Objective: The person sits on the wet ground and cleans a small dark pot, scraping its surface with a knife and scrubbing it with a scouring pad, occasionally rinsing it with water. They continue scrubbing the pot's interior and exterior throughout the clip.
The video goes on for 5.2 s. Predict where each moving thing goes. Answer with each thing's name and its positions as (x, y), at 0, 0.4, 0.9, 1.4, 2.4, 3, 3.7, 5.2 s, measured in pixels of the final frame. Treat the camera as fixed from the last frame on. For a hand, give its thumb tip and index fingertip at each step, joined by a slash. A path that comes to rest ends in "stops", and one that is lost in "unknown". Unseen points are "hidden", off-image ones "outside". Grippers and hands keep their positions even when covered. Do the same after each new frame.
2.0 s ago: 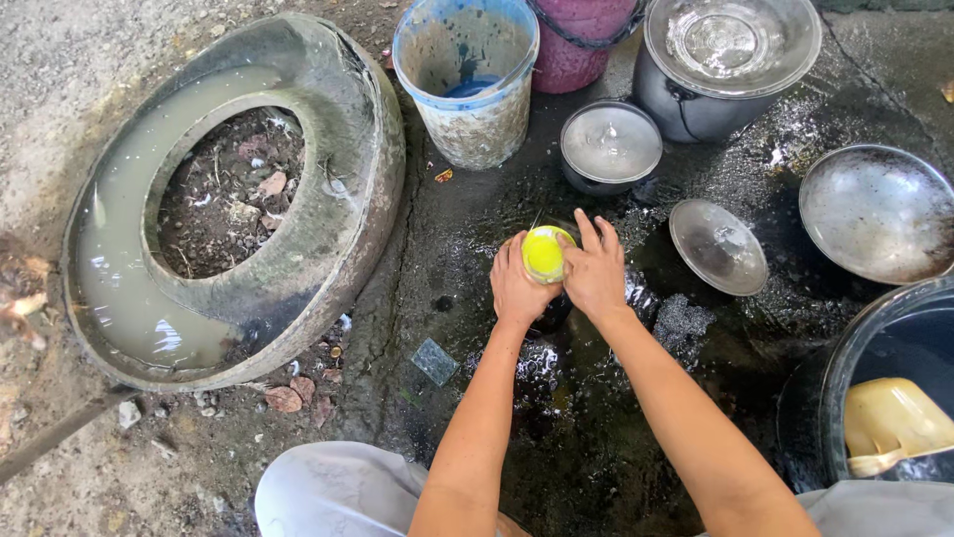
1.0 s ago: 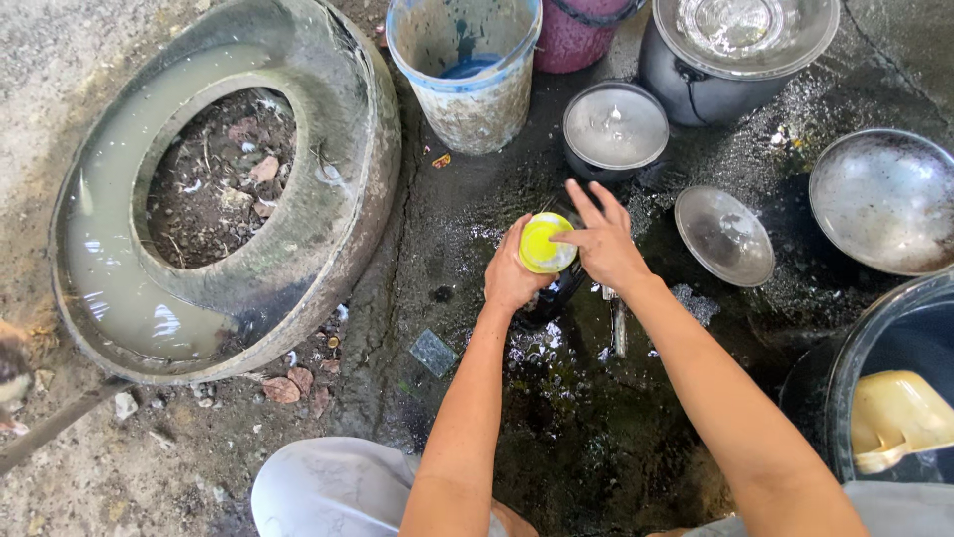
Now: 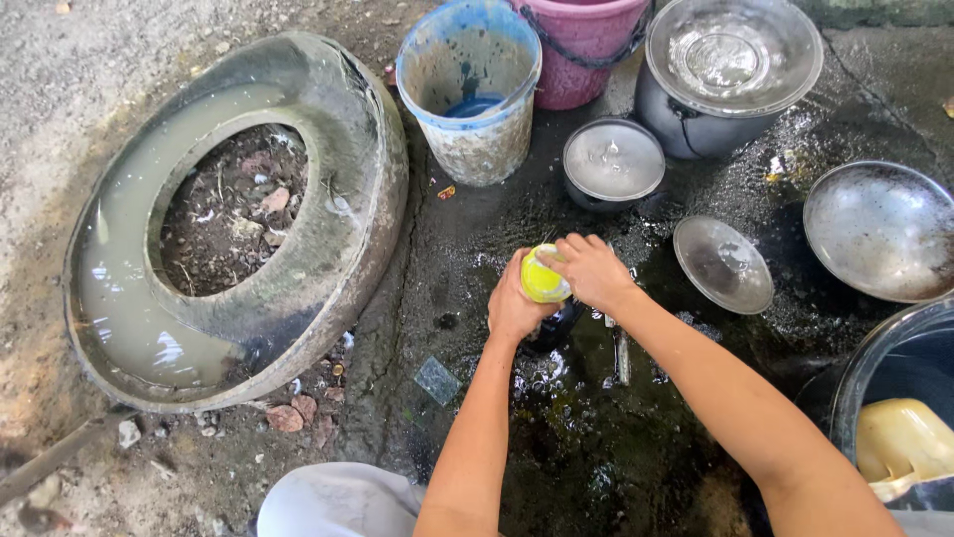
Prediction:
small dark pot: (553, 322) (553, 322) (553, 322) (553, 322) (548, 307) (553, 301) (562, 296) (524, 276)
yellow dish soap tub: (546, 273) (545, 274) (543, 274) (551, 269) (560, 250) (602, 245) (588, 358) (588, 358)
steel wool scouring pad: (699, 328) (699, 328) (699, 328) (699, 328) (699, 328) (699, 328) (689, 332) (514, 209)
left hand: (561, 306)/(526, 249) (564, 306)/(522, 244) (563, 304)/(526, 247) (563, 303)/(524, 244) (525, 275)/(524, 262) (520, 277)/(520, 281) (517, 285)/(519, 298) (516, 266)/(521, 281)
right hand: (566, 276)/(539, 255) (562, 276)/(536, 251) (560, 269)/(552, 253) (588, 283)/(575, 272) (582, 263)/(590, 254) (608, 268)/(620, 265) (667, 334)/(699, 317) (535, 228)/(549, 223)

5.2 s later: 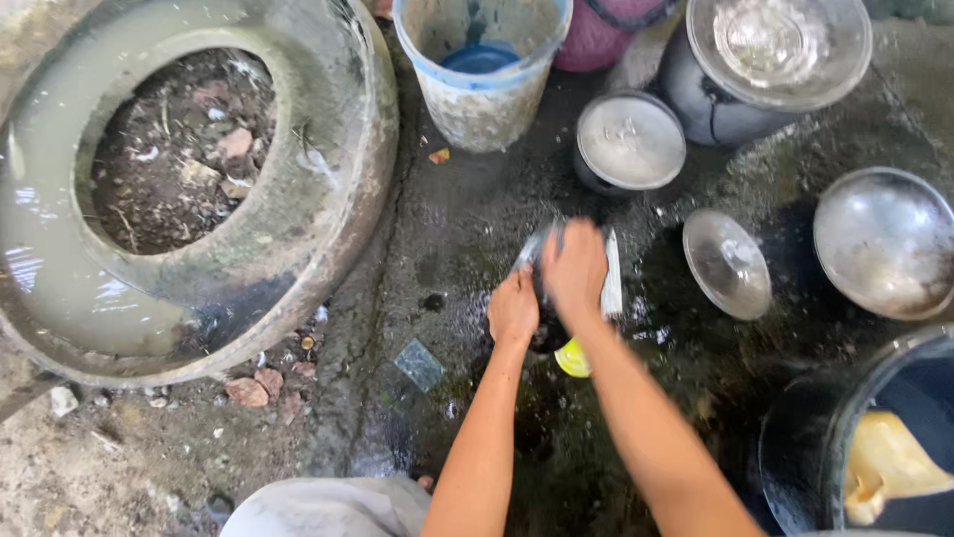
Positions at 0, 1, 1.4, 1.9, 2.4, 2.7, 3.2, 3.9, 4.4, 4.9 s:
small dark pot: (543, 291) (546, 301) (538, 305) (545, 299) (564, 268) (563, 279) (533, 323) (565, 311) (532, 330) (577, 290)
steel wool scouring pad: (560, 236) (562, 224) (547, 248) (561, 235) (554, 232) (582, 208) (575, 255) (624, 294) (599, 366) (580, 320)
left hand: (526, 269)/(527, 282) (514, 297)/(516, 312) (514, 292)/(516, 309) (513, 294)/(513, 313) (524, 254)/(527, 277) (539, 246)/(538, 263) (478, 343)/(480, 339) (551, 301)/(554, 305) (619, 307)/(576, 298) (552, 345)/(553, 305)
right hand: (553, 231)/(569, 225) (557, 225)/(570, 221) (548, 260)/(560, 258) (557, 239)/(567, 238) (542, 259)/(552, 248) (575, 211)/(589, 217) (567, 242)/(581, 240) (617, 266)/(632, 261) (586, 363)/(597, 340) (574, 324)/(582, 303)

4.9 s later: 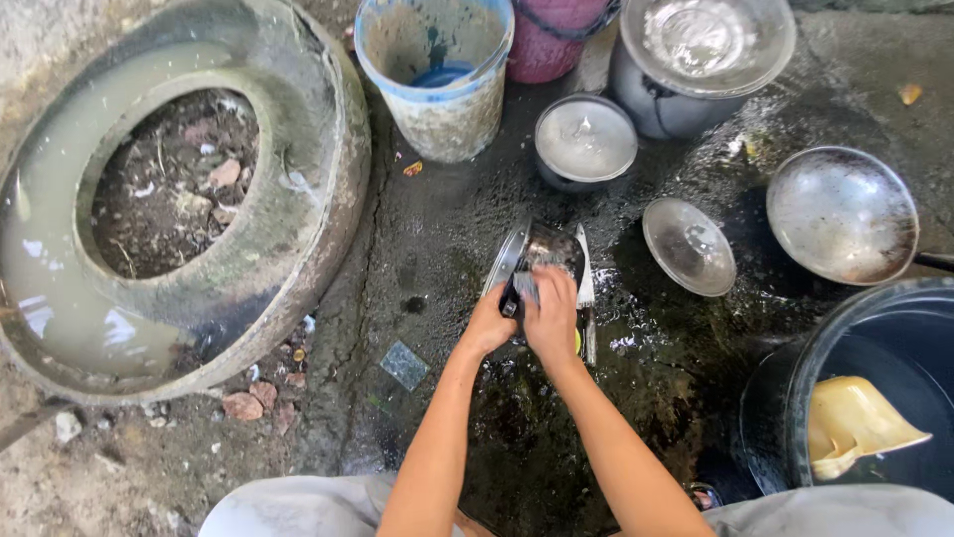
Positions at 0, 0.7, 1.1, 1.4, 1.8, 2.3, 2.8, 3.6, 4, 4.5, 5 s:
small dark pot: (537, 268) (520, 278) (514, 280) (518, 290) (520, 280) (535, 260) (529, 278) (517, 330) (521, 327) (517, 325) (528, 317)
steel wool scouring pad: (528, 285) (517, 201) (512, 213) (520, 213) (513, 270) (512, 268) (522, 266) (518, 285) (526, 260) (525, 262) (550, 260)
left hand: (516, 320)/(515, 284) (505, 321)/(497, 290) (507, 330)/(502, 298) (505, 323)/(489, 302) (486, 298)/(491, 309) (497, 263)/(500, 281) (501, 257)/(504, 275) (501, 272)/(502, 293) stops
right hand: (528, 293)/(532, 272) (507, 208)/(525, 206) (511, 227)/(524, 209) (513, 222)/(529, 216) (501, 290)/(514, 275) (512, 281)/(517, 266) (522, 268)/(531, 250) (518, 279)/(520, 272) (530, 253)/(540, 266) (525, 255)/(533, 265) (529, 246)/(537, 238)

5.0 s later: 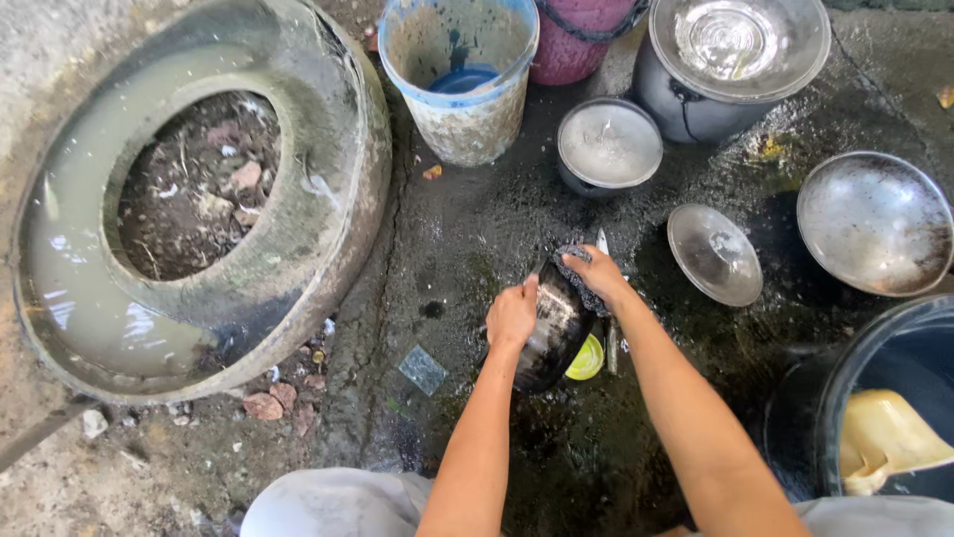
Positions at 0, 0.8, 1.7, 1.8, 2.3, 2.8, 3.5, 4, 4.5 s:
small dark pot: (552, 327) (546, 333) (538, 342) (541, 333) (539, 343) (542, 344) (532, 340) (536, 340) (536, 330)
steel wool scouring pad: (575, 268) (570, 268) (545, 309) (538, 329) (550, 289) (559, 279) (536, 305) (537, 264) (543, 285)
left hand: (532, 278)/(530, 301) (534, 276)/(534, 297) (530, 282)/(531, 304) (529, 282)/(529, 302) (531, 286)/(528, 307) (526, 297)/(521, 316) (519, 287)/(519, 312) (520, 274)/(518, 296) (522, 268)/(518, 290)
right hand: (553, 254)/(561, 245) (557, 287)/(561, 278) (560, 309)/(562, 307) (551, 322)/(550, 312) (550, 305)/(553, 292) (559, 292)/(563, 279) (534, 308)/(539, 299) (534, 261)/(539, 254) (535, 274)/(546, 278)

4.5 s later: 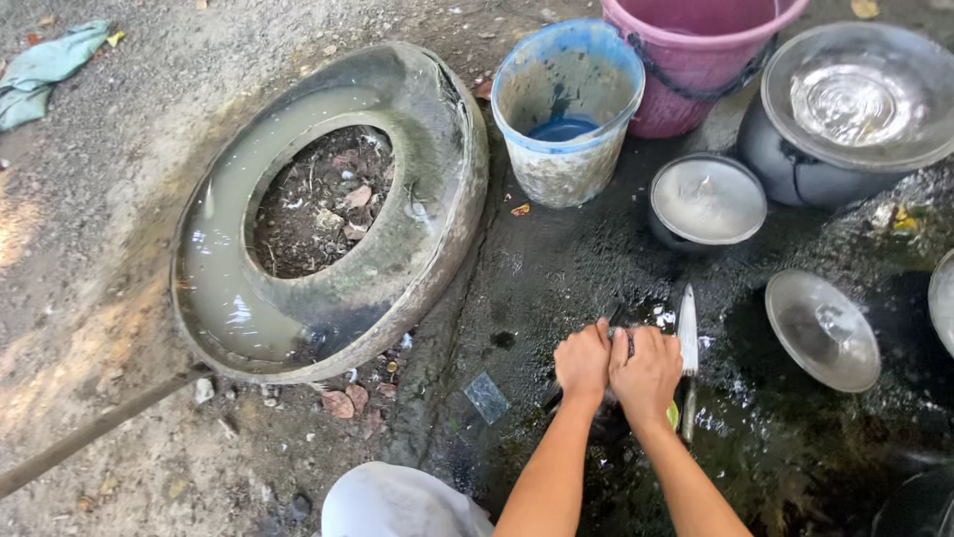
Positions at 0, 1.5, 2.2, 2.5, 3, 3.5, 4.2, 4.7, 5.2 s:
small dark pot: (611, 385) (622, 374) (608, 382) (623, 373) (623, 373) (622, 372) (623, 374) (627, 372) (617, 396)
steel wool scouring pad: (625, 340) (636, 292) (617, 332) (640, 292) (635, 294) (631, 297) (633, 290) (645, 290) (668, 342)
left hand: (603, 319)/(596, 341) (603, 308)/(602, 330) (594, 305)/(597, 338) (598, 306)/(596, 336) (594, 306)/(595, 338) (590, 305)/(595, 341) (596, 306)/(595, 335) (605, 310)/(599, 339) (605, 353)/(590, 371)
right hand: (618, 327)/(628, 333) (630, 288)/(641, 298) (613, 324)/(618, 326) (632, 280)/(640, 291) (632, 281)/(640, 296) (629, 283)/(639, 296) (632, 280)/(640, 288) (633, 279)/(641, 287) (665, 320)/(672, 331)

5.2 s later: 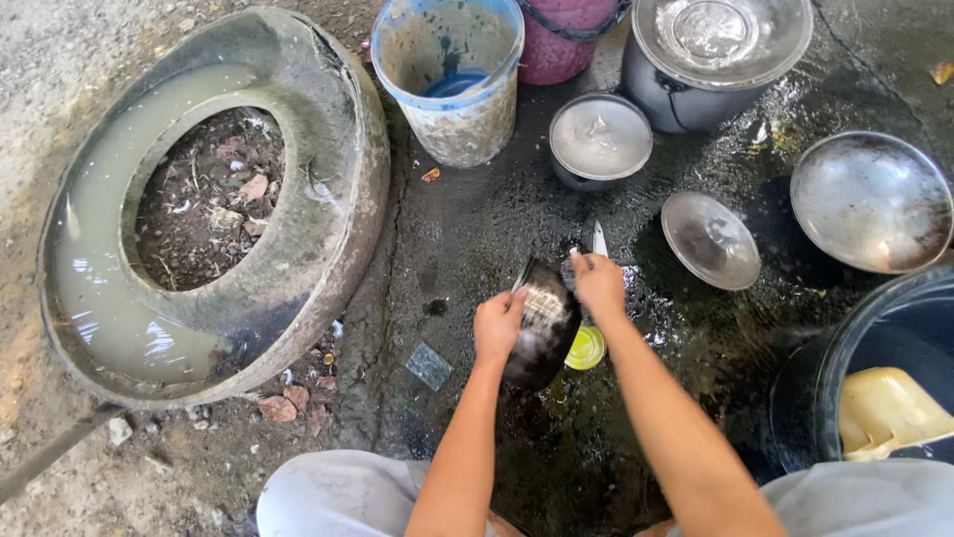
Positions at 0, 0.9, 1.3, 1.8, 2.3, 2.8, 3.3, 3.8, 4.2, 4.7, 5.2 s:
small dark pot: (541, 325) (545, 328) (541, 330) (527, 321) (524, 315) (520, 308) (540, 286) (533, 293) (530, 309) stops
steel wool scouring pad: (577, 268) (609, 379) (557, 294) (530, 270) (530, 279) (513, 288) (530, 297) (528, 283) (541, 251) (536, 251) (538, 275)
left hand: (524, 289)/(515, 309) (516, 328)/(518, 317) (513, 306)/(510, 295) (499, 302)/(502, 295) (503, 285)/(508, 306) (500, 285)/(509, 314) (511, 262)/(517, 291) (512, 255)/(517, 281) (503, 289)/(504, 321) stops
right hand: (571, 249)/(579, 258) (608, 358)/(612, 349) (541, 306)/(546, 284) (525, 274)/(537, 272) (532, 289)/(538, 286) (523, 297)/(517, 278) (533, 309)/(523, 292) (538, 290)/(528, 276) (535, 257)/(548, 244) (524, 253)/(532, 235) (537, 285)/(539, 278)

